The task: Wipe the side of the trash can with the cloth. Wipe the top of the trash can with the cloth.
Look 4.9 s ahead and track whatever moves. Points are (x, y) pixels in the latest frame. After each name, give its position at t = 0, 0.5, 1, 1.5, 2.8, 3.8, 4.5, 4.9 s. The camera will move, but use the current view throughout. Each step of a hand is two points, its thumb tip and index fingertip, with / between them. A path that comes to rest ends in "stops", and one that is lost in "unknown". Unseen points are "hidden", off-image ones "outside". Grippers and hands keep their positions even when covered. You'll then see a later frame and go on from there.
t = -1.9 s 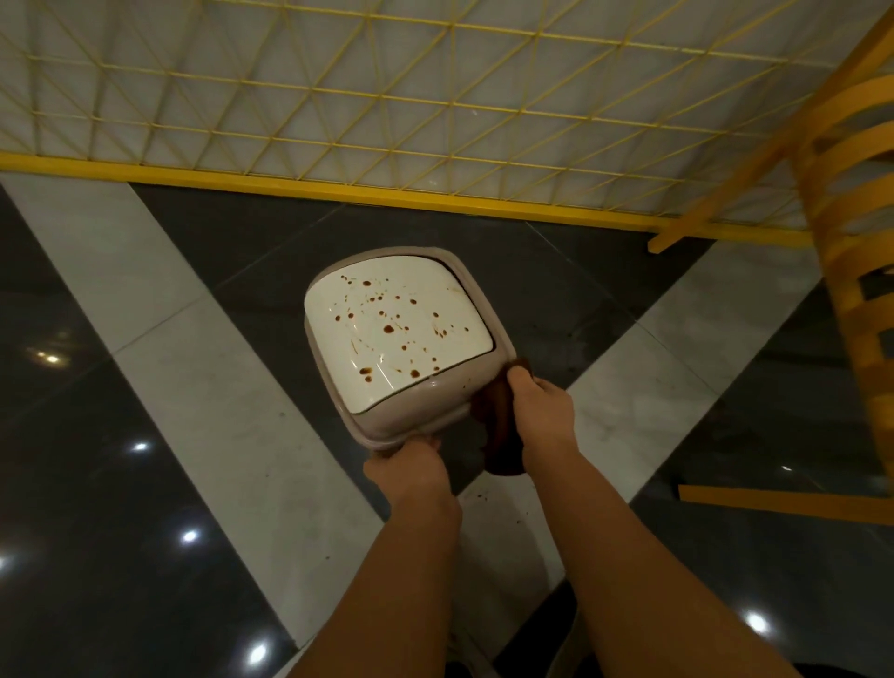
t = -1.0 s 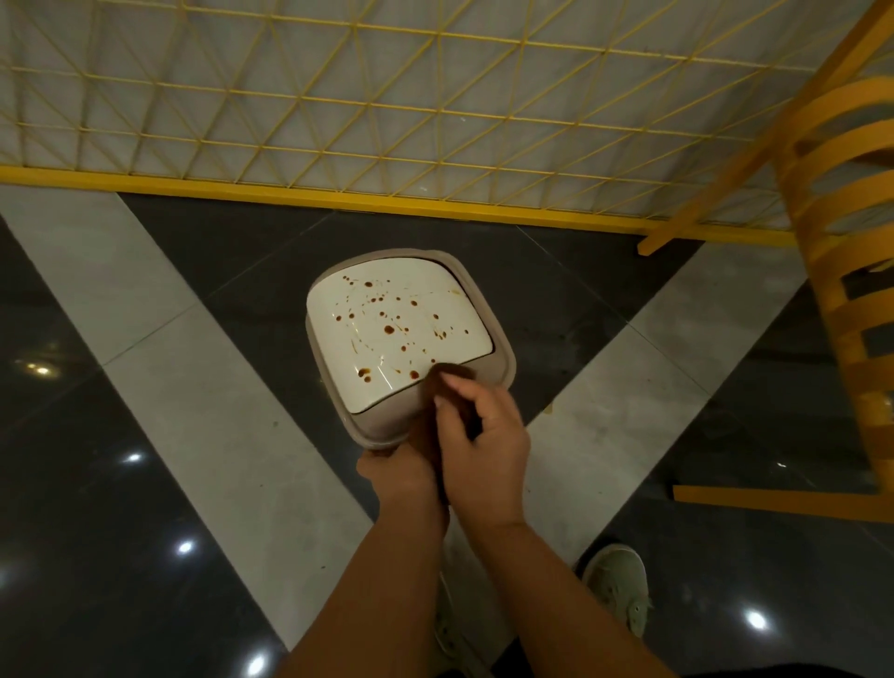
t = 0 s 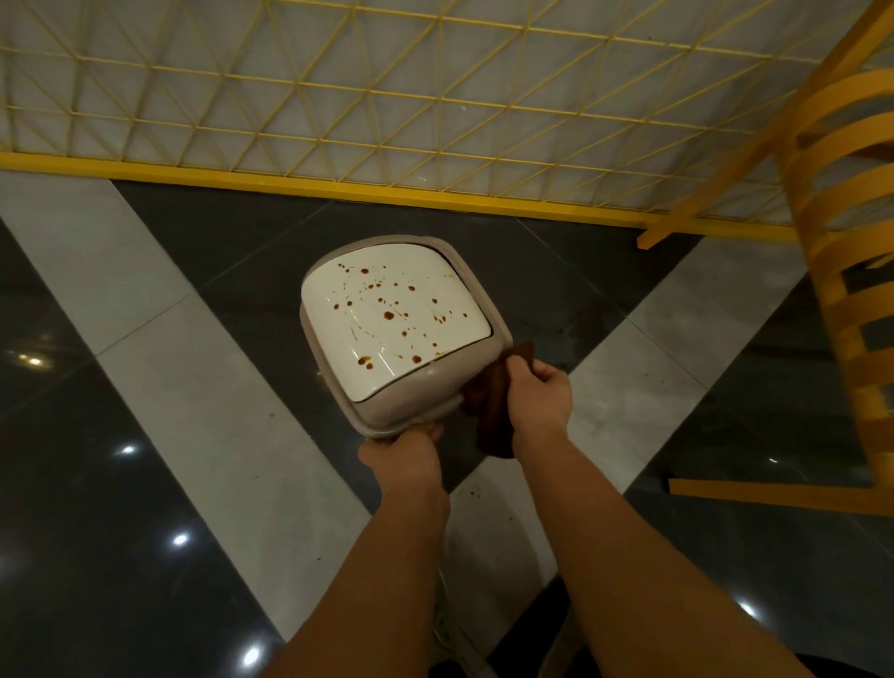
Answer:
beige trash can with white swing lid: (404, 335) (407, 345) (406, 342) (402, 342) (386, 338) (387, 341) (383, 335) (392, 340)
dark brown cloth: (493, 401) (475, 431) (512, 378) (473, 359) (441, 362) (451, 356) (433, 352) (419, 371)
left hand: (432, 423)/(394, 411) (450, 422)/(447, 409) (396, 447)/(386, 440) (390, 429)/(372, 415) (402, 387)/(321, 348) (398, 391)/(314, 350) (407, 385)/(313, 346) (390, 379)/(308, 342)
right hand: (514, 358)/(524, 362) (494, 382)/(502, 385) (526, 325)/(529, 304) (462, 361)/(463, 328) (435, 368)/(434, 329) (456, 344)/(448, 314) (438, 349)/(435, 312) (438, 403)/(415, 357)

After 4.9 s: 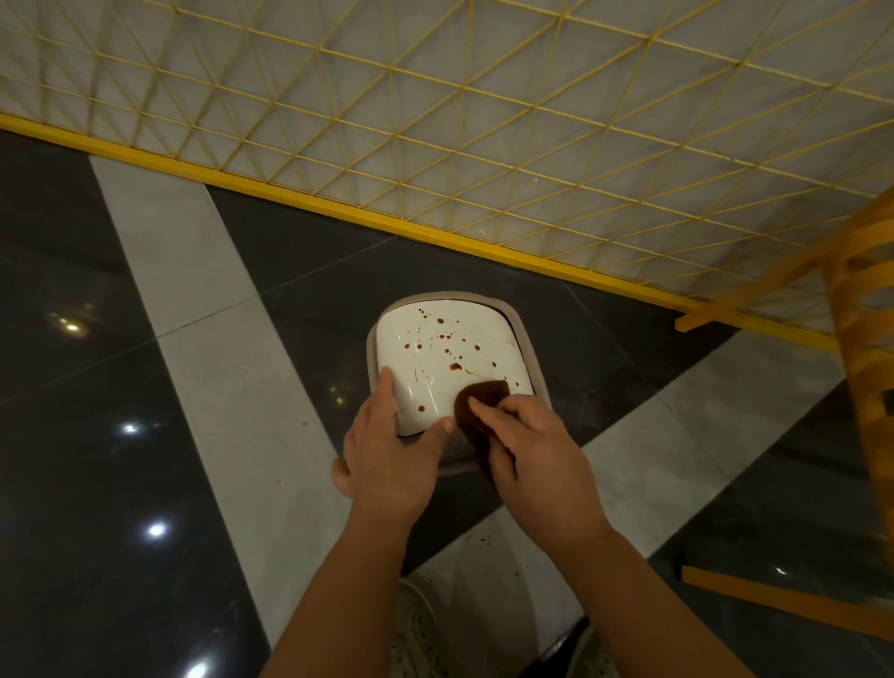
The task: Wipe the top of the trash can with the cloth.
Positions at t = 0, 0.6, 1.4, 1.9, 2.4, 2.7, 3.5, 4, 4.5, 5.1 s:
beige trash can with white swing lid: (454, 377) (459, 378) (478, 381) (481, 378) (479, 377) (478, 379) (480, 379) (470, 380) stops
dark brown cloth: (476, 411) (514, 411) (564, 452) (492, 400) (483, 406) (516, 366) (498, 407) (513, 443) (486, 397) (474, 371)
left hand: (446, 412)/(377, 364) (443, 411)/(382, 358) (436, 402)/(398, 349) (446, 403)/(400, 356) (442, 405)/(399, 356) (448, 404)/(400, 355) (446, 403)/(400, 356) (420, 390)/(381, 339) (443, 402)/(386, 349) (443, 403)/(386, 348)
right hand: (489, 444)/(475, 397) (523, 418)/(518, 375) (576, 407)/(562, 379) (486, 440)/(484, 397) (491, 461)/(478, 417) (522, 396)/(511, 349) (507, 466)/(489, 422) (516, 481)/(501, 440) (489, 422)/(484, 390) (479, 401)/(474, 366)

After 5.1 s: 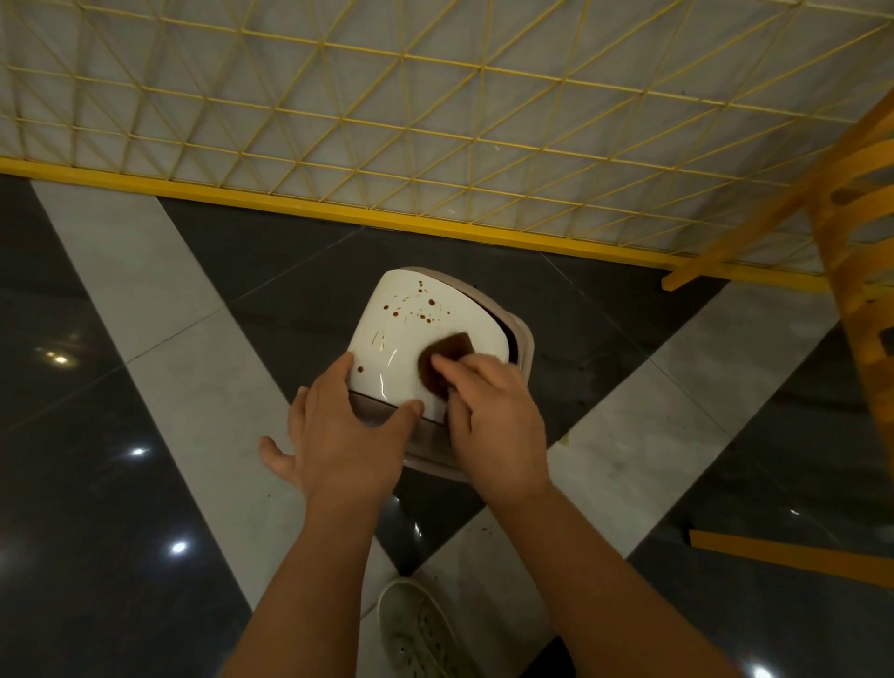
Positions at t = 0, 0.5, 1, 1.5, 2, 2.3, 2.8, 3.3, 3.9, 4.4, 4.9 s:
beige trash can with white swing lid: (434, 373) (434, 373) (440, 374) (437, 373) (443, 374) (448, 376) (450, 378) (453, 380) (444, 381) (451, 382) (449, 389)
dark brown cloth: (441, 363) (455, 389) (501, 481) (484, 437) (474, 445) (471, 464) (459, 425) (490, 434) (456, 369) (439, 372) (533, 372)
left hand: (411, 402)/(344, 351) (409, 400)/(342, 351) (408, 396)/(342, 349) (407, 396)/(340, 351) (409, 398)/(347, 345) (411, 395)/(347, 342) (413, 394)/(351, 340) (414, 392)/(355, 341) (416, 396)/(352, 341) (412, 399)/(353, 340) (411, 395)/(360, 331)
right hand: (449, 395)/(441, 358) (459, 421)/(456, 384) (502, 431)/(487, 406) (478, 389)/(470, 393) (468, 402)/(464, 398) (467, 426)/(455, 425) (467, 459)/(444, 419) (499, 469)/(472, 444) (446, 394)/(439, 363) (445, 410)/(434, 375) (531, 322)/(518, 305)

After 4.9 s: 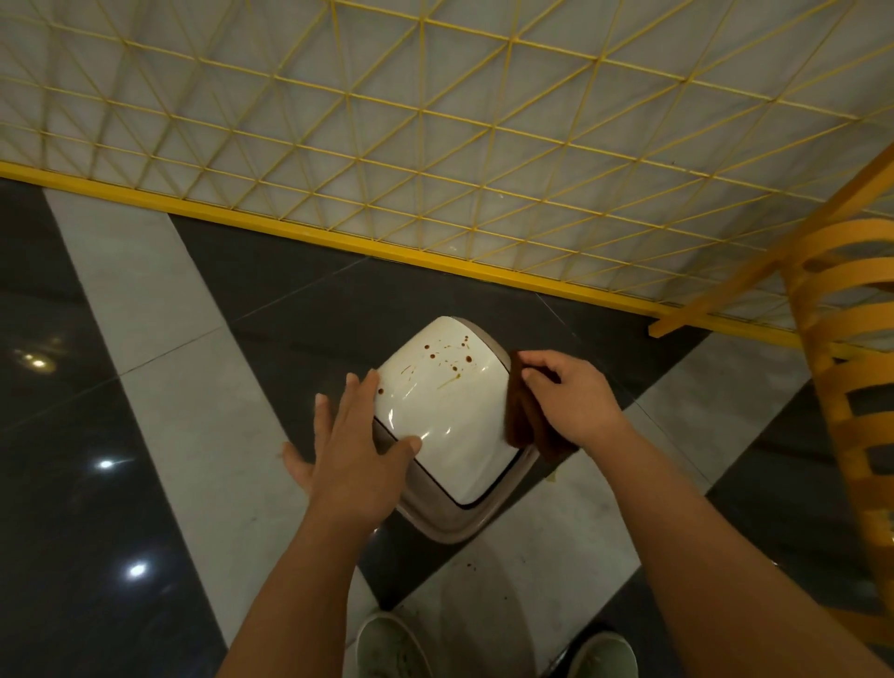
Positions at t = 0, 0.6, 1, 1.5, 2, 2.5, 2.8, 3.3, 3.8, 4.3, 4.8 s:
beige trash can with white swing lid: (448, 424) (427, 436) (432, 464) (432, 468) (431, 467) (424, 470) (420, 466) (435, 463) (445, 469) stops
dark brown cloth: (528, 411) (512, 460) (510, 525) (499, 481) (489, 463) (455, 469) (459, 475) (404, 445) (379, 423) (387, 399) (384, 405)
left hand: (412, 428)/(367, 362) (383, 430)/(334, 356) (386, 428)/(349, 354) (413, 461)/(375, 372) (410, 462)/(378, 373) (404, 466)/(369, 367) (466, 463)/(446, 414) (371, 424)/(375, 389) (385, 436)/(358, 396) (377, 395)/(364, 367) (381, 407)/(374, 381)
right hand: (528, 364)/(517, 347) (524, 415)/(522, 385) (525, 479)/(523, 446) (503, 460)/(501, 425) (497, 439)/(493, 408) (462, 427)/(456, 393) (489, 445)/(472, 401) (498, 417)/(511, 373) (496, 419)/(515, 375) stops

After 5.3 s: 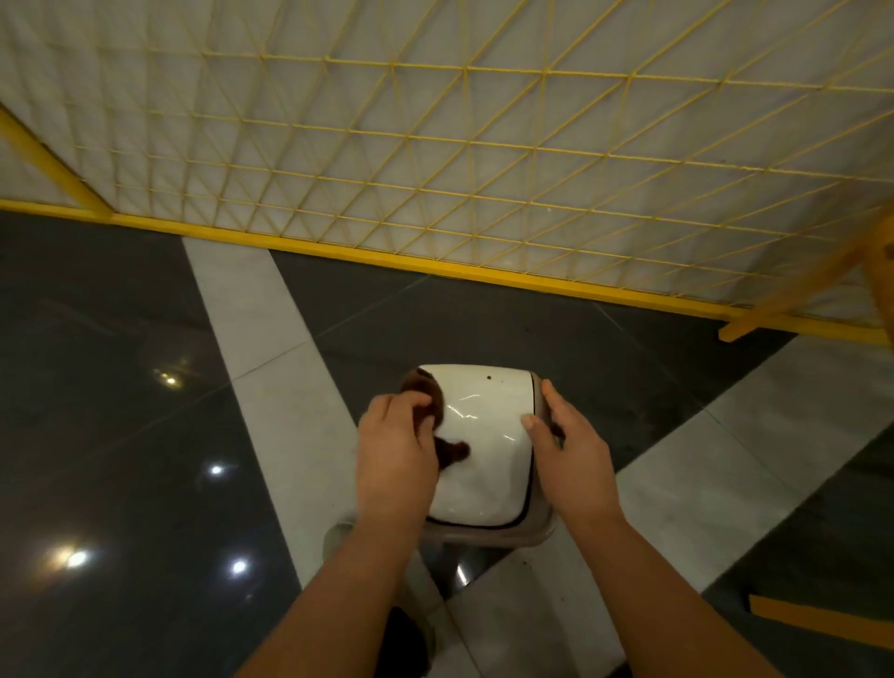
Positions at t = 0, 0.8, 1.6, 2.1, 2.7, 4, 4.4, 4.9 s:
beige trash can with white swing lid: (475, 453) (471, 450) (469, 450) (467, 450) (511, 460) (481, 457) stops
dark brown cloth: (432, 417) (477, 466) (482, 417) (515, 392) (609, 410) (564, 456) (560, 429) (536, 407)
left hand: (428, 412)/(425, 391) (467, 442)/(467, 425) (464, 426)/(428, 366) (464, 428)/(426, 366) (490, 412)/(483, 356) (537, 466)/(468, 361) (534, 467)/(465, 362) (531, 472)/(470, 360)
right hand: (530, 412)/(551, 373) (528, 406)/(547, 366) (496, 450)/(479, 420) (532, 412)/(518, 376) (619, 393)/(608, 371) (573, 455)/(542, 425) (568, 419)/(549, 394) (549, 398)/(528, 370)

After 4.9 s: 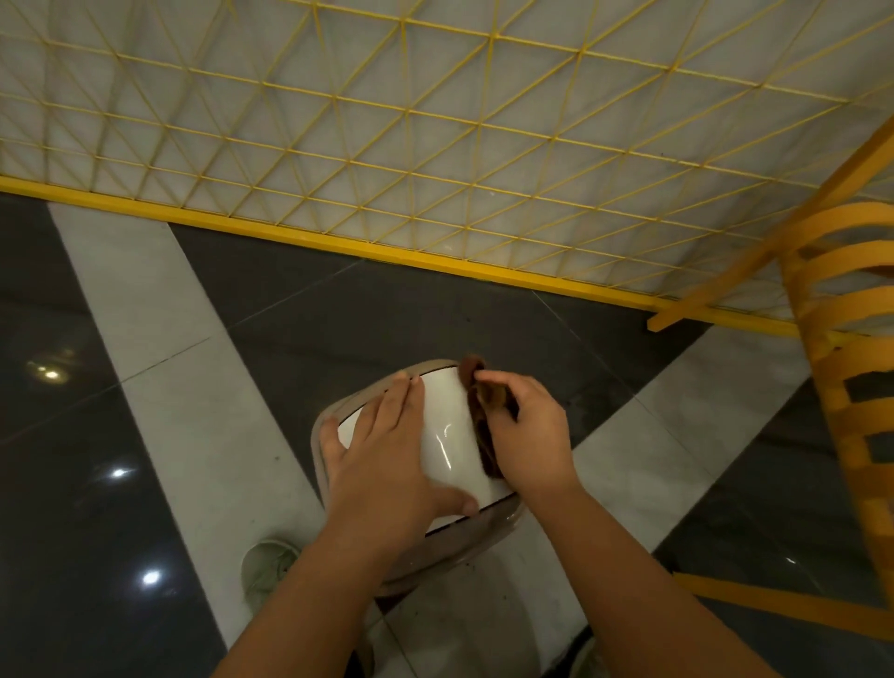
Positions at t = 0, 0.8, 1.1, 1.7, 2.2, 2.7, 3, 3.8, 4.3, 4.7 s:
beige trash can with white swing lid: (422, 470) (401, 464) (393, 465) (386, 467) (384, 469) (386, 470) (415, 456) (424, 464) (473, 440) (478, 440)
dark brown cloth: (483, 412) (481, 439) (487, 537) (499, 541) (452, 414) (464, 584) (514, 509) (481, 561) (569, 419) (569, 415)
left hand: (479, 487)/(411, 362) (453, 495)/(403, 371) (446, 496)/(400, 370) (453, 493)/(399, 368) (453, 493)/(399, 369) (453, 497)/(400, 373) (464, 428)/(404, 369) (359, 404)/(358, 367) (417, 438)/(403, 403) (413, 434)/(406, 441)
right hand: (497, 402)/(474, 372) (486, 425)/(477, 397) (494, 503)/(479, 482) (501, 502)/(483, 478) (467, 412)/(442, 370) (462, 583)/(464, 527) (528, 468)/(522, 431) (498, 525)/(511, 493) (572, 393)/(564, 379) (575, 392)/(567, 372)

